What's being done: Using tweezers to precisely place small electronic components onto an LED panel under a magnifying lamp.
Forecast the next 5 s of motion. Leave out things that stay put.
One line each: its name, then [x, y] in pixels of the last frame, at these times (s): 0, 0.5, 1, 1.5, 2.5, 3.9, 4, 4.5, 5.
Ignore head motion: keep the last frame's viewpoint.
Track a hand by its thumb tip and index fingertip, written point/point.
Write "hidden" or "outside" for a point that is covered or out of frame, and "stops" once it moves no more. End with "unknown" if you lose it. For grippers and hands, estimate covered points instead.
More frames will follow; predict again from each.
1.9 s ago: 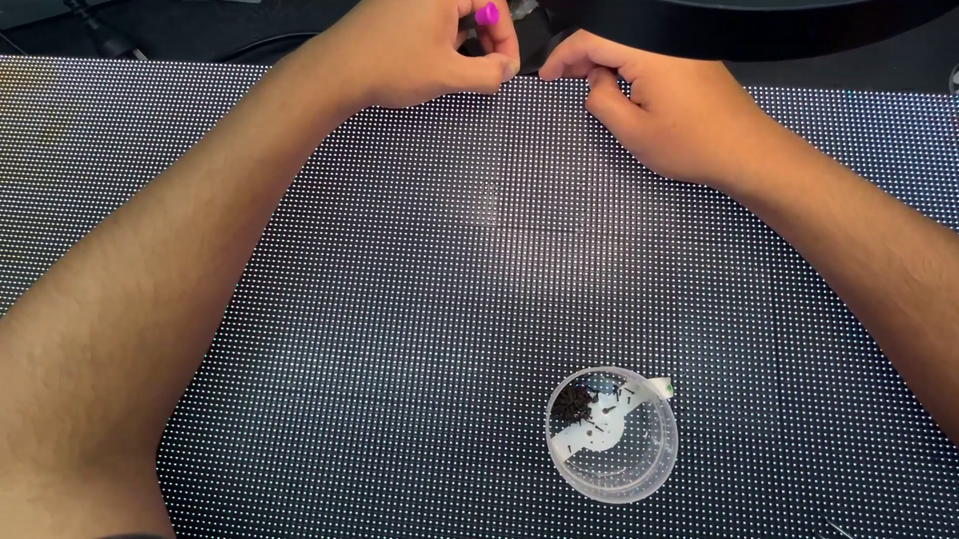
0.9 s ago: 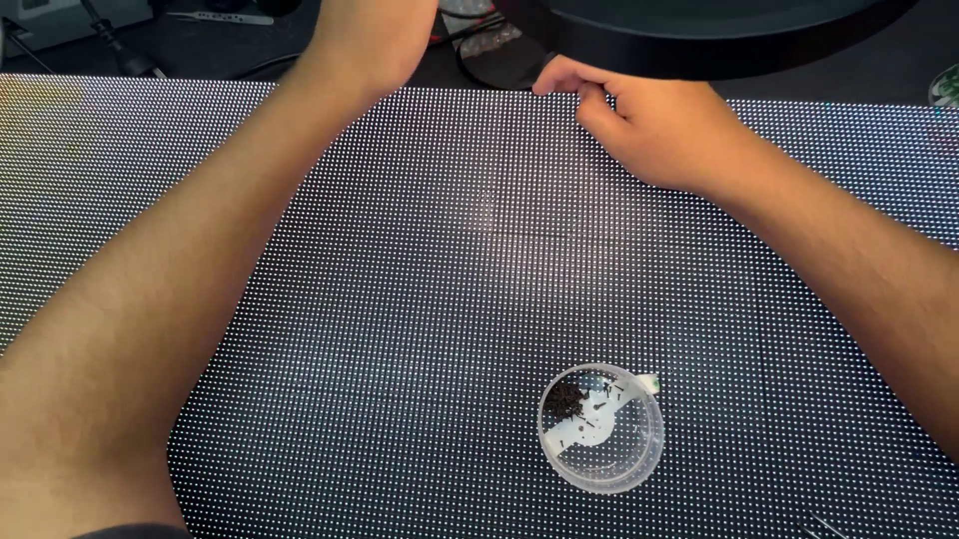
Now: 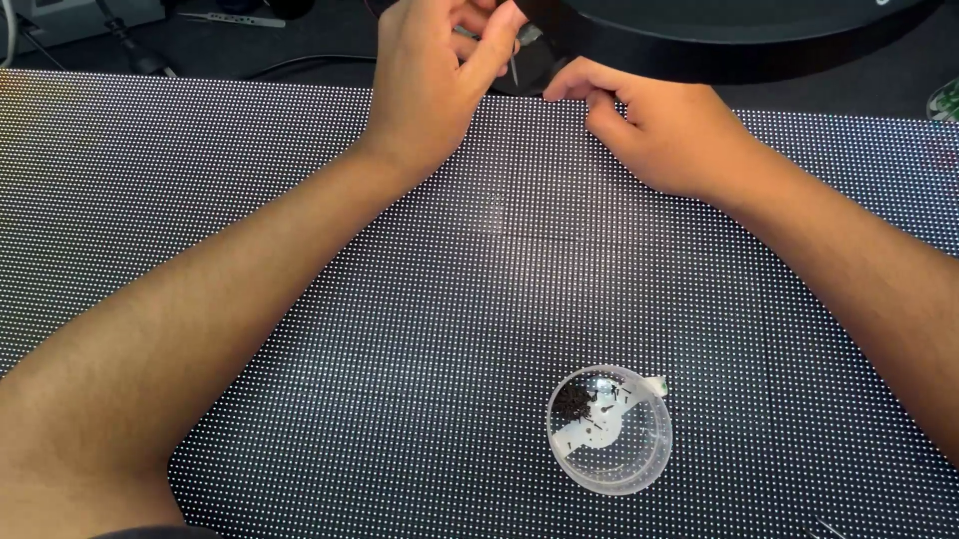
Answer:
left hand: [518, 8]/[507, 7] [530, 22]/[510, 20] [531, 19]/[510, 17] [539, 21]/[522, 12] [540, 22]/[534, 10] [538, 25]/[514, 28] [527, 19]/[512, 23] [533, 21]/[520, 24] [536, 32]/[527, 26]

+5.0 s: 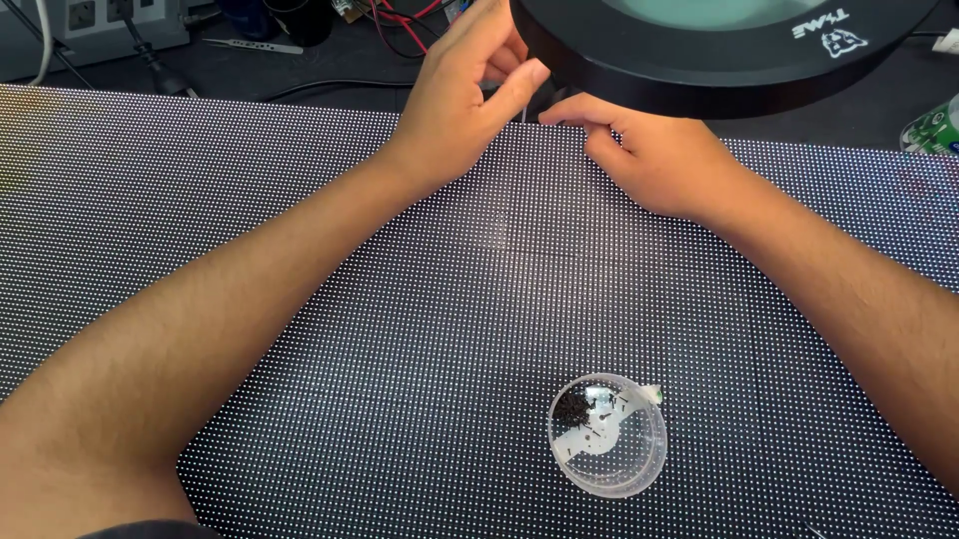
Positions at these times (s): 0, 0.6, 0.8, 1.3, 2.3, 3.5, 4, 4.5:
black precision screwdriver with purple cap: [526, 69] [525, 69] [525, 69] [482, 29] [463, 36] hidden hidden hidden
left hand: [538, 68]/[530, 63] [539, 63]/[532, 61] [541, 67]/[533, 61] [488, 12]/outside outside/[500, 38] [572, 117]/[554, 83] [610, 429]/[596, 414] [625, 410]/[605, 409]
right hand: [597, 132]/[547, 125] [599, 131]/[547, 121] [595, 133]/[546, 125] [594, 129]/[545, 125] [588, 109]/[579, 117] [579, 118]/[585, 84] [596, 88]/[589, 111] [586, 92]/[617, 144]

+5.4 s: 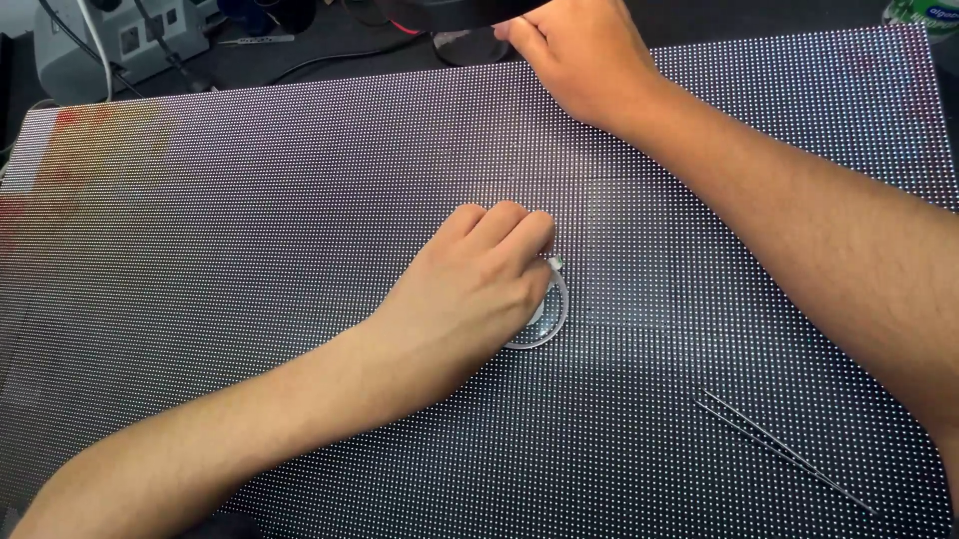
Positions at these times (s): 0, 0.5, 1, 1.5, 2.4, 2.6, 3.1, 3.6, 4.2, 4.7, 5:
left hand: [519, 277]/[518, 284] [533, 284]/[526, 285] [530, 276]/[517, 283] [554, 279]/[526, 278] [472, 65]/[468, 76] [465, 78]/[458, 82] [469, 81]/[459, 88] [467, 84]/[460, 89] [467, 87]/[462, 86] [472, 77]/[462, 88] [461, 68]/[461, 69]
right hand: [499, 21]/[523, 62] [502, 24]/[511, 46] [503, 23]/[518, 48] [499, 22]/[533, 58] [500, 19]/[501, 22] [489, 33]/[489, 45] [488, 33]/[489, 48] [493, 22]/[491, 44] stops

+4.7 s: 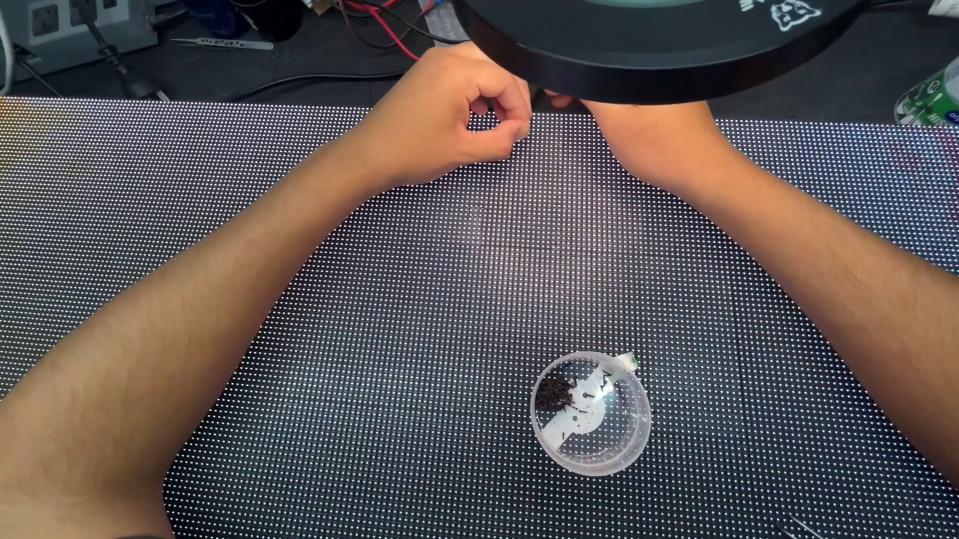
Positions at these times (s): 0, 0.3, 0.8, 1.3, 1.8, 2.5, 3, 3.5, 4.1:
left hand: [522, 130]/[512, 142] [509, 118]/[511, 120] [514, 142]/[506, 148] [524, 169]/[521, 167] [524, 166]/[515, 166] [524, 170]/[520, 166] [532, 108]/[513, 85] [512, 64]/[484, 5] [540, 104]/[503, 92]
right hand: [560, 75]/[544, 88] [563, 74]/[543, 88] [567, 70]/[542, 89] [571, 73]/[546, 95] [570, 73]/[548, 95] [571, 77]/[549, 97] [555, 86]/[540, 82] [549, 109]/[555, 104] [552, 109]/[550, 119]

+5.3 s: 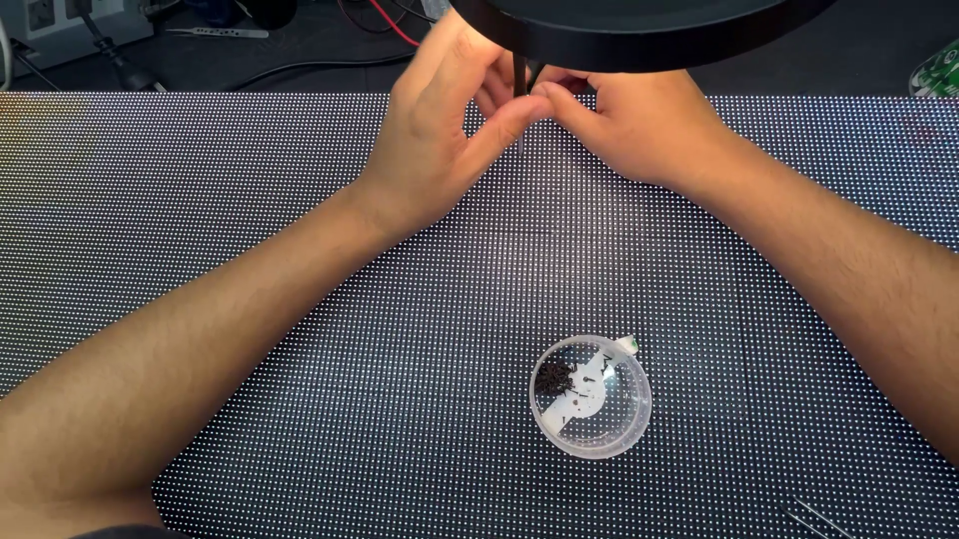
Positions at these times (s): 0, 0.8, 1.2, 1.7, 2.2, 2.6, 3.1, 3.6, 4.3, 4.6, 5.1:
left hand: [542, 97]/[523, 78] [536, 94]/[539, 65] [539, 96]/[539, 76] [543, 103]/[549, 68] [537, 95]/[544, 74] [528, 93]/[543, 82] [536, 102]/[542, 81] [528, 92]/[538, 80] [532, 101]/[535, 79] [519, 97]/[527, 95] [527, 105]/[534, 93]
right hand: [538, 88]/[542, 105] [538, 91]/[533, 86] [540, 91]/[535, 84] [543, 92]/[542, 101] [535, 89]/[541, 105] [540, 89]/[550, 113] [543, 75]/[562, 95] [544, 76]/[557, 109] [539, 75]/[549, 89] [545, 77]/[551, 109] [539, 79]/[555, 101]

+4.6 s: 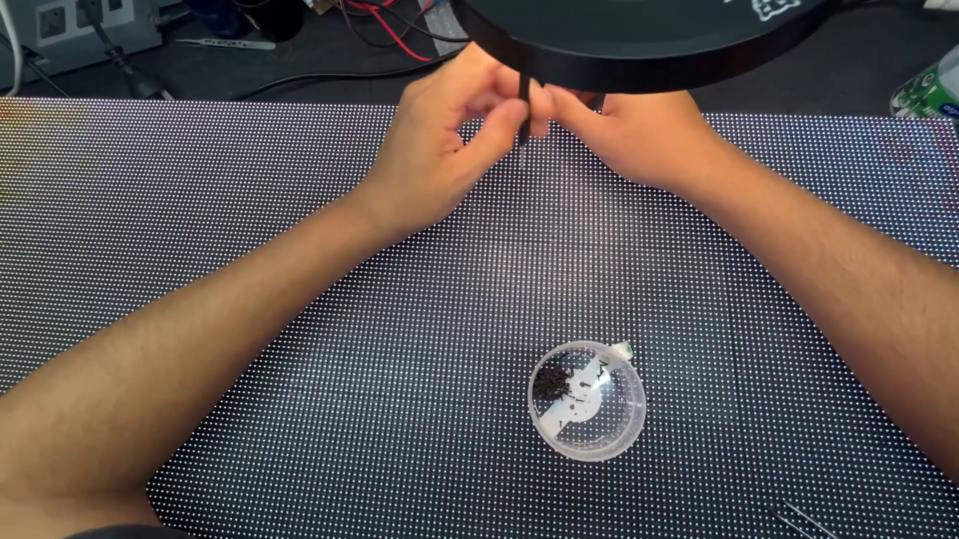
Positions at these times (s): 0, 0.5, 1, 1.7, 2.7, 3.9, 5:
black precision screwdriver with purple cap: [524, 91] [527, 95] [522, 93] [445, 65] [449, 81] [454, 81] [514, 80]
left hand: [525, 113]/[532, 111] [533, 120]/[539, 109] [534, 109]/[524, 112] [454, 53]/outside [458, 76]/[454, 22] [475, 88]/[464, 34] [499, 70]/[473, 49]
right hand: [548, 94]/[553, 124] [542, 95]/[557, 116] [546, 96]/[563, 127] [536, 110]/[540, 125] stops

